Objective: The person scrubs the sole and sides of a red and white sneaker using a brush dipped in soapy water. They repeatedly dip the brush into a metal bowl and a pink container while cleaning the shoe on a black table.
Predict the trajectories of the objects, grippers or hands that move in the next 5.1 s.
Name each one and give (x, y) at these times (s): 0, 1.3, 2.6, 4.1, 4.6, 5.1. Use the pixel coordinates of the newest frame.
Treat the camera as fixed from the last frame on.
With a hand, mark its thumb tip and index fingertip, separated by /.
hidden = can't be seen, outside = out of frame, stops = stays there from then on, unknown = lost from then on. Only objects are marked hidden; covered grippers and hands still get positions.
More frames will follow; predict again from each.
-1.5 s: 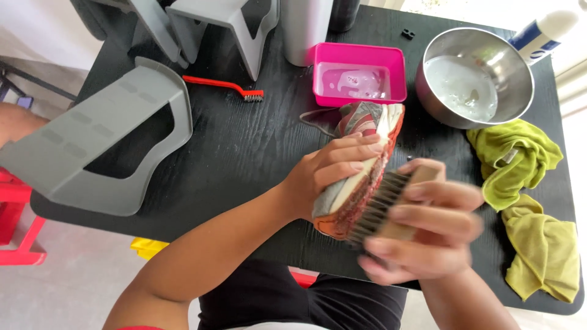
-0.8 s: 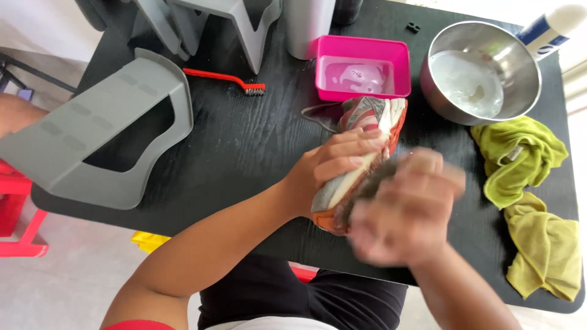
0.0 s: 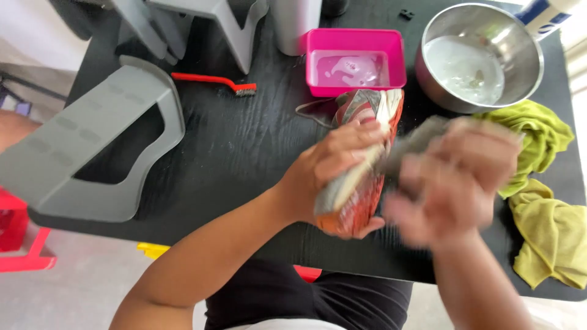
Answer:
red and white sneaker: (360, 163) (360, 159) (359, 159) (327, 160) (330, 153) (333, 151)
wooden scrub brush: (424, 148) (411, 157) (422, 151) (344, 144) (366, 174) (370, 128)
left hand: (376, 228)/(362, 163) (381, 217)/(362, 149) (375, 219)/(355, 151) (346, 188)/(313, 141) (339, 180)/(318, 143) (355, 203)/(317, 137)
right hand: (381, 188)/(401, 153) (390, 213)/(389, 161) (399, 198)/(398, 167) (323, 181)/(335, 146) (337, 208)/(339, 167) (336, 157)/(340, 138)

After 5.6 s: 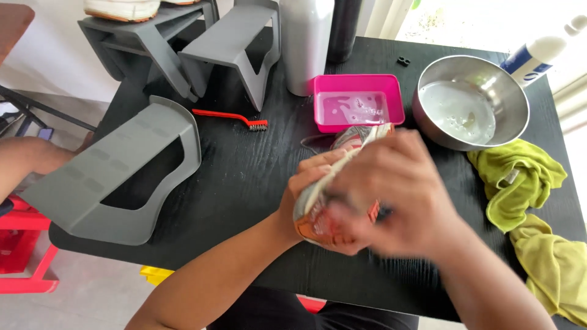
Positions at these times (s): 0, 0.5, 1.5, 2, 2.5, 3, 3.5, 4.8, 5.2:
wooden scrub brush: (358, 188) (365, 207) (347, 208) (368, 162) (341, 199) (373, 162) (352, 190) (349, 190) (365, 162)
left hand: (353, 217)/(325, 175) (359, 234)/(326, 174) (361, 233)/(329, 170) (358, 230)/(324, 163) (358, 229)/(327, 167) (362, 230)/(325, 158) (354, 234)/(329, 162) (361, 226)/(336, 157) (369, 230)/(327, 158)
right hand: (331, 212)/(332, 196) (336, 216)/(337, 202) (321, 237)/(321, 203) (336, 194)/(345, 167) (322, 241)/(323, 199) (341, 192)/(351, 155) (330, 223)/(333, 186) (323, 218)/(334, 190) (334, 202)/(341, 166)

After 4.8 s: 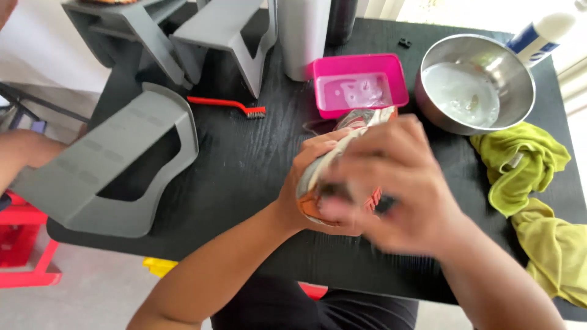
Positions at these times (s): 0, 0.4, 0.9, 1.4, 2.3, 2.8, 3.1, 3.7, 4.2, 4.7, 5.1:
red and white sneaker: (338, 160) (340, 174) (340, 166) (335, 172) (342, 160) (338, 172) (339, 175) (336, 167) (340, 172) (337, 165) (338, 173)
wooden scrub brush: (353, 179) (370, 149) (359, 197) (368, 145) (359, 198) (379, 142) (372, 147) (358, 175) (377, 158) (363, 178) (372, 151)
left hand: (366, 215)/(339, 144) (374, 219)/(330, 146) (362, 224)/(329, 152) (368, 218)/(323, 144) (368, 231)/(336, 153) (368, 222)/(328, 147) (370, 226)/(333, 150) (365, 231)/(336, 153) (369, 227)/(331, 150) (362, 229)/(330, 150) (370, 222)/(330, 148)
right hand: (328, 207)/(338, 179) (339, 191)/(345, 154) (338, 229)/(339, 184) (337, 187)/(344, 148) (331, 243)/(326, 193) (349, 175)/(353, 149) (342, 190)/(362, 164) (341, 223)/(344, 177) (357, 206)/(349, 154) (348, 232)/(339, 183) (346, 195)/(352, 161)

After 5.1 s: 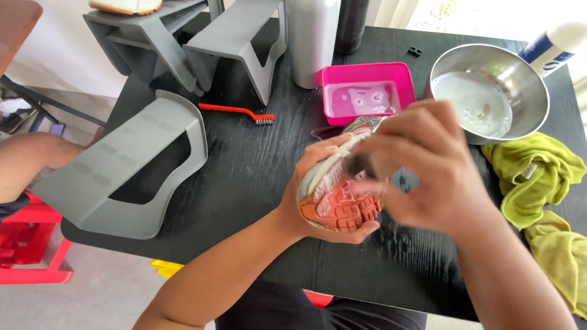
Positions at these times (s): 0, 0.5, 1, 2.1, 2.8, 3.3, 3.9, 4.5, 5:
wooden scrub brush: (376, 158) (368, 215) (379, 158) (381, 182) (367, 207) (377, 165) (376, 161) (361, 188) (378, 164)
left hand: (373, 228)/(334, 153) (364, 243)/(333, 155) (373, 231)/(336, 154) (375, 239)/(338, 156) (363, 242)/(339, 157) (374, 238)/(345, 156) (374, 235)/(343, 155) (363, 241)/(333, 155) (369, 236)/(335, 155)
right hand: (349, 201)/(356, 167) (345, 258)/(340, 217) (360, 202)/(349, 162) (349, 222)/(348, 174) (345, 245)/(338, 196) (343, 208)/(350, 163) (346, 200)/(351, 169) (345, 234)/(340, 174) (350, 207)/(354, 147)

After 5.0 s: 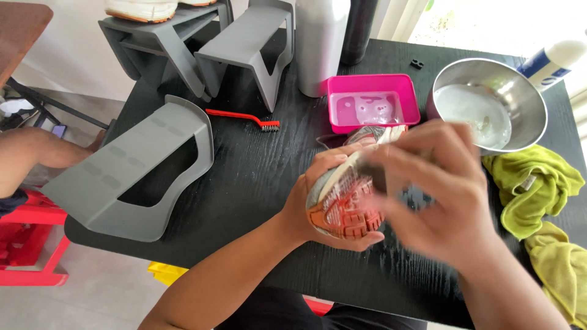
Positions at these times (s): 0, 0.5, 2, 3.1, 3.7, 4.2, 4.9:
wooden scrub brush: (387, 171) (372, 187) (390, 177) (378, 182) (374, 167) (374, 189) (373, 180)
right hand: (360, 211)/(364, 154) (351, 229)/(349, 173) (356, 192)/(367, 160) (353, 206)/(359, 164) (348, 195)/(370, 178) (347, 212)/(358, 169) (349, 197)/(356, 160)

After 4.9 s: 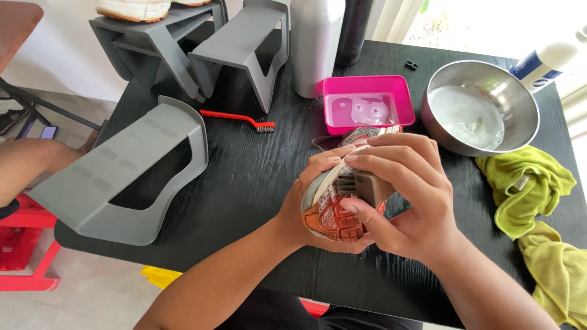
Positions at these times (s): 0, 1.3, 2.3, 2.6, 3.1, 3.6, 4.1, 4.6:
red and white sneaker: (341, 187) (388, 208) (385, 206) (385, 203) (387, 205) (386, 203) stops
wooden scrub brush: (369, 183) (428, 259) (437, 230) (436, 221) (418, 235) (438, 216) (416, 248) (443, 202)
left hand: (371, 235)/(336, 162) (386, 245)/(387, 216) (403, 270)/(388, 216) (401, 261)/(387, 212) (393, 251)/(387, 213) (404, 259)/(389, 210) (399, 254)/(393, 213) (406, 260)/(388, 205)
right hand: (346, 201)/(352, 163) outside/(415, 291) (429, 296)/(441, 246) (422, 274)/(431, 226) (408, 298)/(404, 254) (424, 274)/(434, 227) (406, 305)/(412, 265) (424, 249)/(442, 209)

